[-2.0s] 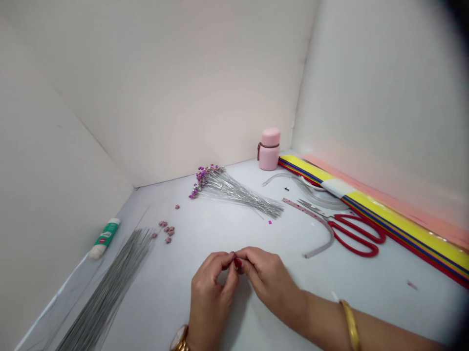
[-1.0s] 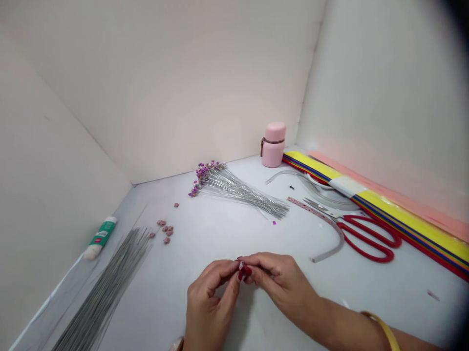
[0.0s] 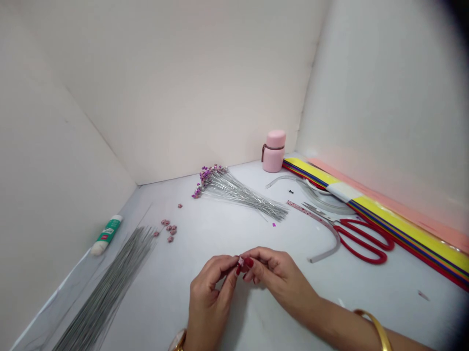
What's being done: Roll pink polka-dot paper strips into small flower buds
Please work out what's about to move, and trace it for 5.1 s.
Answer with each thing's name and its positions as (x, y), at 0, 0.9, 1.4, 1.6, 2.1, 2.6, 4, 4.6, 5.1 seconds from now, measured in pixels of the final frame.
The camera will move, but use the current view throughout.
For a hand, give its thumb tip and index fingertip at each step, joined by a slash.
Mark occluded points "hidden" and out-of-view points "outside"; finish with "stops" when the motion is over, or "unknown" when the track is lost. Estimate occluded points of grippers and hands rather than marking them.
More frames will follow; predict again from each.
stack of pink polka-dot paper strips: (328, 224) (328, 224) (328, 224) (328, 224) (328, 224) (328, 224) (320, 214) (318, 261) (317, 276)
left hand: (235, 269)/(243, 264) (239, 270)/(239, 268) (243, 274)/(245, 261) (237, 268)/(246, 269) (239, 270)/(245, 267) (242, 274)/(248, 266) (215, 255)/(223, 252) (278, 238)/(280, 243) (278, 242)/(283, 255)
right hand: (247, 260)/(238, 263) (245, 263)/(243, 272) (248, 252)/(246, 273) (247, 255)/(245, 276) (247, 255)/(246, 277) (242, 263)/(247, 281) (309, 212)/(307, 212) (290, 235)/(294, 243) (285, 251)/(292, 266)

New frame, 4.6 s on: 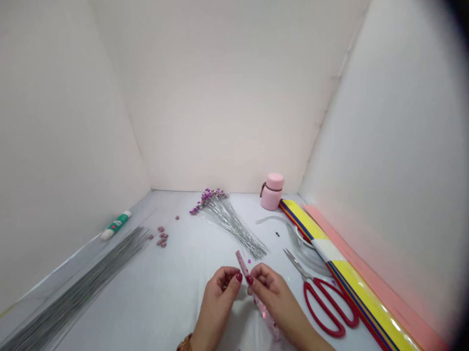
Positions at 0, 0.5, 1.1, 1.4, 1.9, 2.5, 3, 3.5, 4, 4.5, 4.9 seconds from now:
pink polka-dot paper strip: hidden (247, 316) (242, 317) (246, 315) (219, 314) (211, 332) (217, 272) (240, 274) (237, 281) (239, 279) (233, 291)
stack of pink polka-dot paper strips: (259, 304) (257, 317) (266, 302) (278, 310) (326, 290) (307, 280) (293, 272) stops
left hand: (240, 274)/(242, 279) (241, 278)/(242, 291) (236, 274)/(237, 285) (222, 264)/(223, 277) (219, 261)/(214, 271) (226, 270)/(221, 282) (204, 261)/(205, 267) (237, 289)/(241, 291) (235, 283)/(241, 292) (240, 284)/(242, 296) (227, 267)/(229, 281)
right hand: (250, 274)/(252, 283) (242, 287)/(247, 304) (251, 275)/(251, 291) (263, 265)/(259, 274) (322, 241)/(318, 248) (262, 274)/(256, 257) (254, 269)/(249, 273) (252, 275)/(245, 277) (238, 279)/(240, 281) (238, 280)/(241, 282) (232, 291)/(234, 280)

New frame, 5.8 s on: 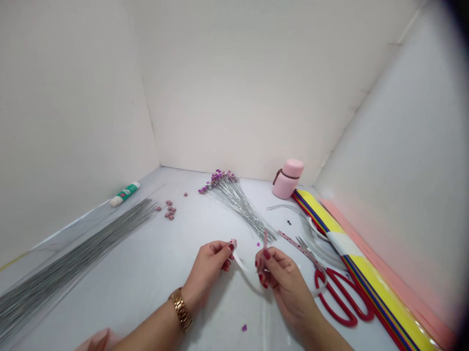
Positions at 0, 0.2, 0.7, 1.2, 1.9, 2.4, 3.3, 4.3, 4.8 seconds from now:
pink polka-dot paper strip: (249, 280) (242, 277) (246, 276) (256, 274) (262, 254) (259, 248) (266, 247) (265, 242) (263, 249)
left hand: (235, 241)/(235, 258) (238, 244)/(237, 261) (244, 253)/(247, 267) (250, 274)/(254, 288) (250, 274)/(253, 285) (251, 271)/(253, 289) (249, 274)/(251, 292) (251, 279)/(259, 289) (254, 274)/(259, 282)
right hand: (263, 253)/(261, 264) (239, 270)/(241, 282) (244, 262)/(247, 275) (267, 248)/(267, 252) (256, 253)/(253, 267) (254, 255)/(257, 273) (257, 253)/(257, 268) (258, 254)/(260, 270) (256, 258)/(257, 273)

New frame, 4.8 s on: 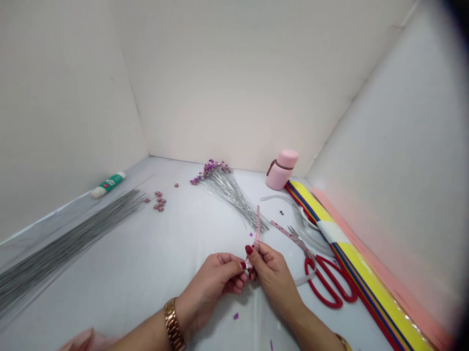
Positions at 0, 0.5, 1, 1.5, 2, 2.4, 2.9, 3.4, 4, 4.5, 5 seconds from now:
pink polka-dot paper strip: (256, 240) (257, 234) (254, 238) (251, 236) (253, 238) (241, 238) (242, 242) (240, 268) (241, 277) (238, 262) (239, 269)
left hand: (247, 265)/(251, 273) (251, 266)/(254, 279) (248, 258)/(249, 274) (250, 258)/(252, 277) (248, 259)/(251, 275) (246, 258)/(245, 266) (241, 251)/(239, 259) (239, 248)/(242, 251) (242, 253)/(245, 258) (238, 249)/(237, 253) (239, 247)/(240, 249)
right hand: (249, 249)/(249, 264) (251, 244)/(251, 263) (249, 248)/(253, 266) (248, 248)/(250, 265) (249, 247)/(252, 263) (255, 248)/(251, 240) (247, 256)/(245, 264) (244, 257)/(243, 270) (241, 259)/(243, 275) (239, 255)/(237, 268) (240, 257)/(239, 268)

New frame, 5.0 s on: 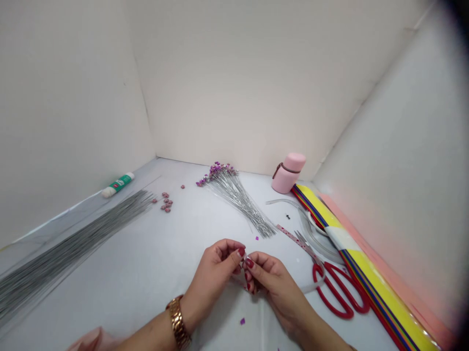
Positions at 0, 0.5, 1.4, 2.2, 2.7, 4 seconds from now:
pink polka-dot paper strip: (245, 272) (267, 302) (264, 308) (262, 309) (263, 320) (262, 323)

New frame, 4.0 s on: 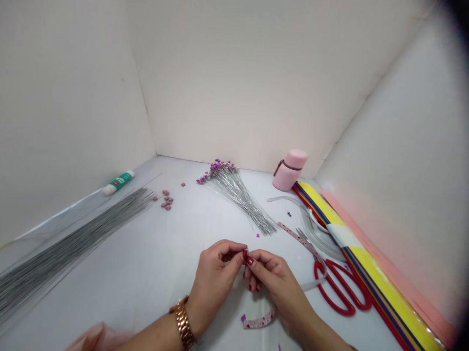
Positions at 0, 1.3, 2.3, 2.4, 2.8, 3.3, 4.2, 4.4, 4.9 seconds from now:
pink polka-dot paper strip: (264, 320) (251, 291) (243, 290) (246, 293) (248, 292) (256, 291) (257, 290) (255, 292) (258, 286)
left hand: (243, 253)/(248, 252) (245, 254)/(251, 256) (244, 259)/(254, 257) (245, 260)/(255, 257) (245, 253)/(254, 254) (241, 252)/(249, 253) (245, 253)/(247, 252) (246, 253)/(247, 251) (251, 252)/(255, 260)
right hand: (248, 257)/(246, 271) (250, 253)/(241, 257) (250, 253)/(241, 258) (251, 253)/(242, 255) (249, 256)/(241, 259) (248, 258)/(245, 263) (249, 253)/(246, 266) (248, 254)/(244, 263) (249, 257)/(247, 267)

